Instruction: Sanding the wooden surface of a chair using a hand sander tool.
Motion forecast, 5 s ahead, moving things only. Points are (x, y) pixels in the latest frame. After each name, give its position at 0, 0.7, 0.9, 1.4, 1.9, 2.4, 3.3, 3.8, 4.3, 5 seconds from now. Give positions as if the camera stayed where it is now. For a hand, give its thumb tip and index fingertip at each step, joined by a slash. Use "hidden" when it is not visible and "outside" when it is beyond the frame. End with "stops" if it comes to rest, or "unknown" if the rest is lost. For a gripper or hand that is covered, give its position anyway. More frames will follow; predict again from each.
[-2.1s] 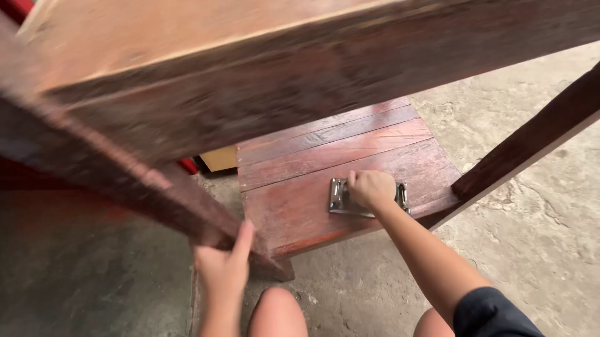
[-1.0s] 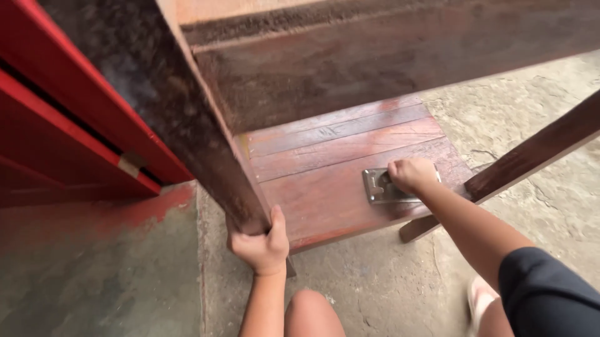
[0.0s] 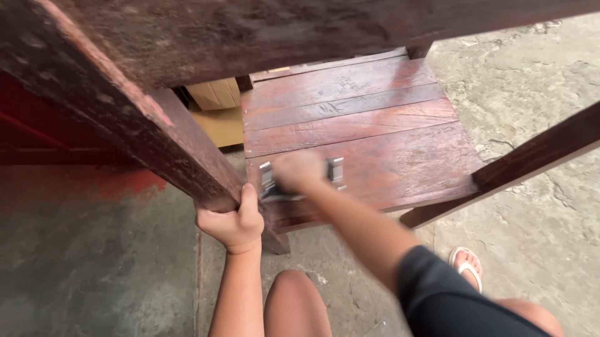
metal hand sander with black handle: (301, 178) (302, 183) (375, 163) (364, 166) (328, 188) (347, 182) (315, 188) (300, 167) (391, 157) (334, 168)
left hand: (245, 187)/(218, 177) (245, 188)/(226, 182) (245, 187)/(225, 181) (246, 188)/(222, 180) (248, 188)/(228, 181) (249, 190)/(227, 180) (249, 190)/(235, 187) (245, 187)/(237, 190) (246, 185)/(236, 185) (242, 187)/(238, 195)
right hand: (281, 164)/(289, 170) (279, 160)/(294, 169) (358, 157)/(363, 155) (353, 162)/(358, 160) (303, 172)/(321, 180) (329, 169)/(340, 173) (296, 170)/(304, 177) (282, 158)/(288, 161) (374, 154)/(379, 147) (321, 157)/(323, 159)

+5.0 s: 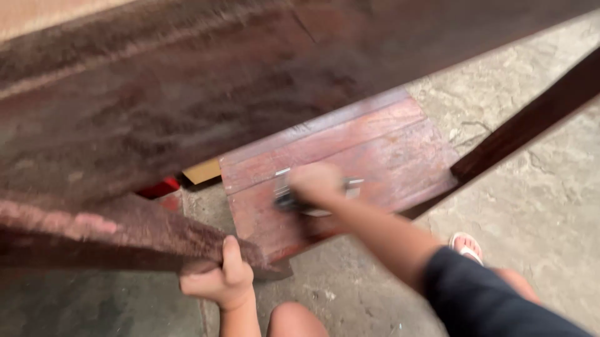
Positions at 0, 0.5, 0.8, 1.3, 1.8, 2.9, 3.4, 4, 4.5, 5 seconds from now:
metal hand sander with black handle: (317, 193) (392, 167) (265, 205) (307, 192) (362, 180) (381, 185) (385, 156) (364, 161) (328, 191) (300, 214)
left hand: (223, 240)/(221, 248) (229, 245)/(220, 254) (232, 241)/(225, 248) (226, 244)/(219, 253) (226, 249)/(207, 246) (226, 247)/(199, 237) (227, 245)/(217, 245) (226, 243)/(219, 246) (228, 245)/(225, 249) (231, 244)/(221, 242)
right hand: (302, 185)/(304, 185) (368, 162)/(371, 159) (244, 190)/(253, 195) (295, 189)/(297, 187) (345, 173)/(356, 176) (362, 179)/(374, 182) (366, 156)/(369, 155) (352, 159)/(353, 157) (311, 187)/(316, 187) (274, 201)/(288, 210)

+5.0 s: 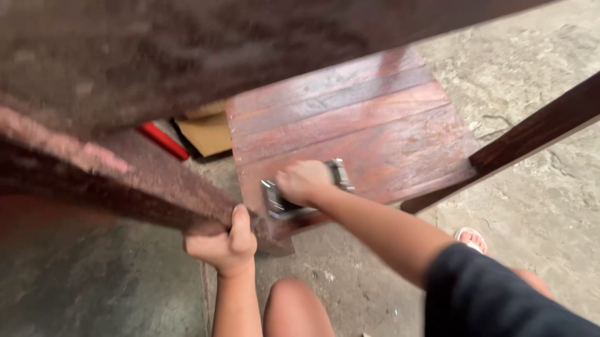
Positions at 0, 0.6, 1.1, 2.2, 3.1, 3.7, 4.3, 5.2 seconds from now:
metal hand sander with black handle: (307, 189) (312, 192) (370, 177) (333, 232) (364, 219) (335, 226) (334, 231) (318, 237)
left hand: (235, 210)/(225, 208) (243, 208)/(231, 206) (245, 205)/(241, 207) (244, 201)/(218, 188) (238, 200)/(209, 183) (242, 202)/(209, 184) (242, 203)/(206, 184) (242, 201)/(216, 188)
right hand: (281, 174)/(295, 185) (291, 177)/(304, 187) (357, 151)/(369, 162) (308, 223)/(326, 231) (340, 207)/(354, 216) (311, 218)/(324, 224) (309, 223)/(328, 234) (294, 232)/(314, 243)

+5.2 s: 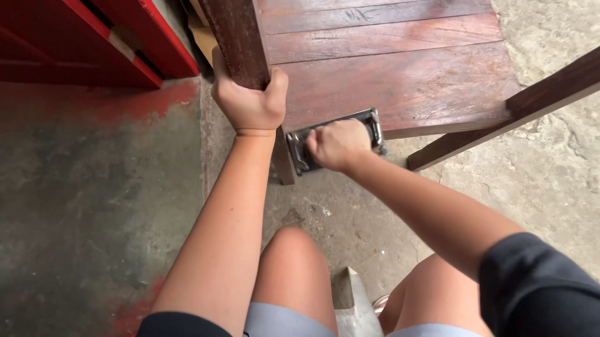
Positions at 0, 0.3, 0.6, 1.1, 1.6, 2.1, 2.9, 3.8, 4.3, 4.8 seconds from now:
metal hand sander with black handle: (335, 142) (440, 150) (352, 169) (407, 142) (406, 137) (389, 126) (373, 141) (412, 136) (417, 145) (383, 151)
left hand: (273, 67)/(246, 47) (278, 73)/(244, 40) (282, 79)/(248, 49) (277, 78)/(245, 48) (274, 80)/(246, 53) (276, 72)/(264, 61) (276, 61)/(247, 34) (273, 73)/(246, 48) (274, 78)/(240, 48) (273, 74)/(238, 42)
right hand: (312, 132)/(329, 150) (416, 141)/(433, 160) (337, 168)/(350, 176) (391, 122)/(400, 136) (391, 112)/(399, 132) (373, 97)/(380, 117) (349, 126)/(354, 134) (397, 116)/(405, 136) (404, 123)/(407, 144) (362, 135)/(373, 148)

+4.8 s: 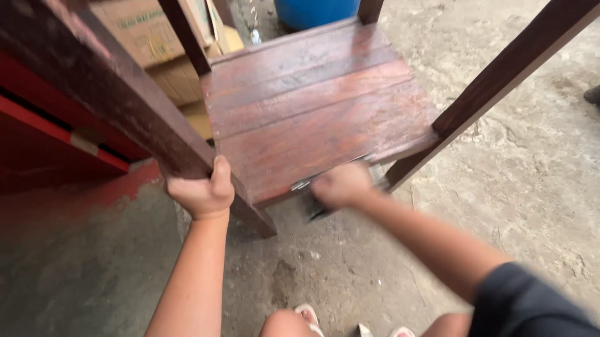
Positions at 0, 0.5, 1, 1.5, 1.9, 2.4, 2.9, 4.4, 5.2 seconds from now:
metal hand sander with black handle: (339, 190) (297, 198) (305, 197) (319, 195) (394, 166) (370, 173) (304, 185) (397, 172) (388, 162)
right hand: (317, 181)/(331, 189) (272, 188)/(289, 198) (282, 184)/(300, 201) (294, 187)/(309, 200) (377, 145)/(387, 160) (347, 165)/(357, 171) (280, 183)/(300, 188) (395, 139)/(401, 153) (379, 127)/(385, 144)

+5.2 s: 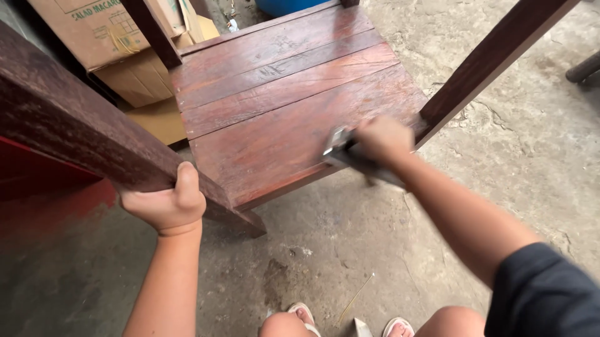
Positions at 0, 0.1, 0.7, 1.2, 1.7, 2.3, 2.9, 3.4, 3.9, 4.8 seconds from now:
metal hand sander with black handle: (373, 159) (403, 144) (323, 186) (282, 203) (325, 174) (350, 173) (361, 173) (378, 162) (345, 177) (422, 139)
right hand: (362, 122)/(370, 140) (396, 110)/(402, 131) (298, 182)/(316, 185) (251, 196)/(275, 204) (300, 162)/(320, 178) (327, 167)/(340, 174) (338, 164)/(355, 177) (355, 146)/(368, 157) (326, 173)/(338, 177) (425, 100)/(426, 117)

